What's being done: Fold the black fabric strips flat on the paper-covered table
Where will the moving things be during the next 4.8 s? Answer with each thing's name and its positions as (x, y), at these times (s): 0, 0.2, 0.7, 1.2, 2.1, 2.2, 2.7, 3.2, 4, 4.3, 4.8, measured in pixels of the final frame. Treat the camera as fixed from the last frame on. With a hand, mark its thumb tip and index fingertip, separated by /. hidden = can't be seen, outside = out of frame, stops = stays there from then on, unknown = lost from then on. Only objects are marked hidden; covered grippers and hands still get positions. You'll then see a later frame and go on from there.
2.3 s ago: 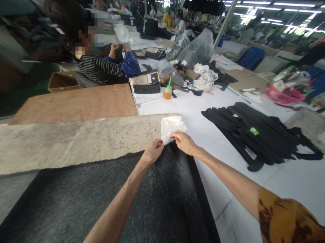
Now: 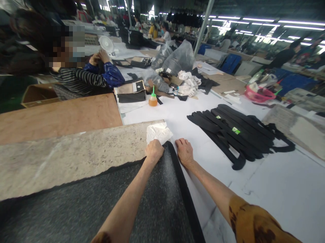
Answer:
dark charcoal fabric piece with black edge: (94, 213) (95, 212) (96, 210) (98, 206) (102, 203) (102, 203) (102, 202) (102, 205) (105, 196) (99, 207) (98, 210)
left hand: (160, 149)/(160, 148) (160, 148)/(162, 149) (164, 147)/(164, 150) (163, 145)/(163, 145) (166, 145)/(167, 148) (166, 146)/(167, 148) (165, 143)/(167, 147) (163, 146)/(166, 142) (164, 149)/(168, 141) (168, 147)/(172, 140) (168, 145)/(170, 142)
right hand: (180, 145)/(176, 144) (180, 145)/(176, 144) (180, 145)/(176, 144) (179, 145)/(175, 144) (179, 145)/(175, 144) (179, 145)/(175, 144) (176, 144)/(173, 145) (172, 150)/(172, 150) (171, 150)/(172, 154) (171, 150)/(174, 153) (175, 146)/(174, 142)

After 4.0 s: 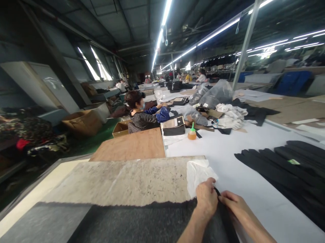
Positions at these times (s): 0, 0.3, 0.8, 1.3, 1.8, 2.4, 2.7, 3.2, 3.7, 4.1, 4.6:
dark charcoal fabric piece with black edge: (150, 231) (146, 242) outside outside outside outside outside outside outside outside outside
left hand: (211, 193)/(216, 183) (217, 192)/(220, 182) (216, 189)/(218, 185) (216, 193)/(217, 187) (196, 193)/(201, 190) (198, 197)/(202, 196) (200, 197)/(205, 196) (205, 201)/(210, 203) (203, 199)/(209, 200) (202, 197)/(206, 199) (207, 203)/(211, 204)
right hand: (220, 198)/(223, 204) (222, 198)/(225, 204) (227, 194)/(224, 186) (217, 194)/(212, 190) (222, 199)/(214, 192) (217, 199)/(208, 187) (215, 194)/(204, 193) (216, 195)/(210, 198) (219, 198)/(205, 193) (213, 196)/(207, 199) (219, 201)/(212, 202)

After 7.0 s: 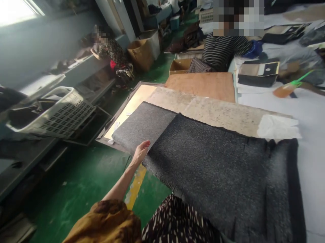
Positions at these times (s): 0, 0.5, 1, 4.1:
dark charcoal fabric piece with black edge: (221, 172) (210, 170) (208, 164) (204, 156)
left hand: (148, 149)/(150, 143) (150, 149)/(152, 152) (149, 162)/(152, 158) (161, 155)/(166, 153)

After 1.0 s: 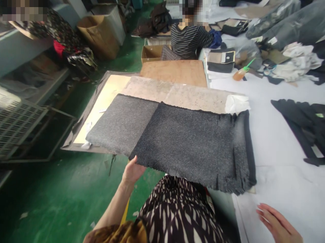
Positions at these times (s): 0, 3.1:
dark charcoal fabric piece with black edge: (193, 143) (190, 136)
left hand: (138, 155)/(142, 150) (151, 145)/(156, 142)

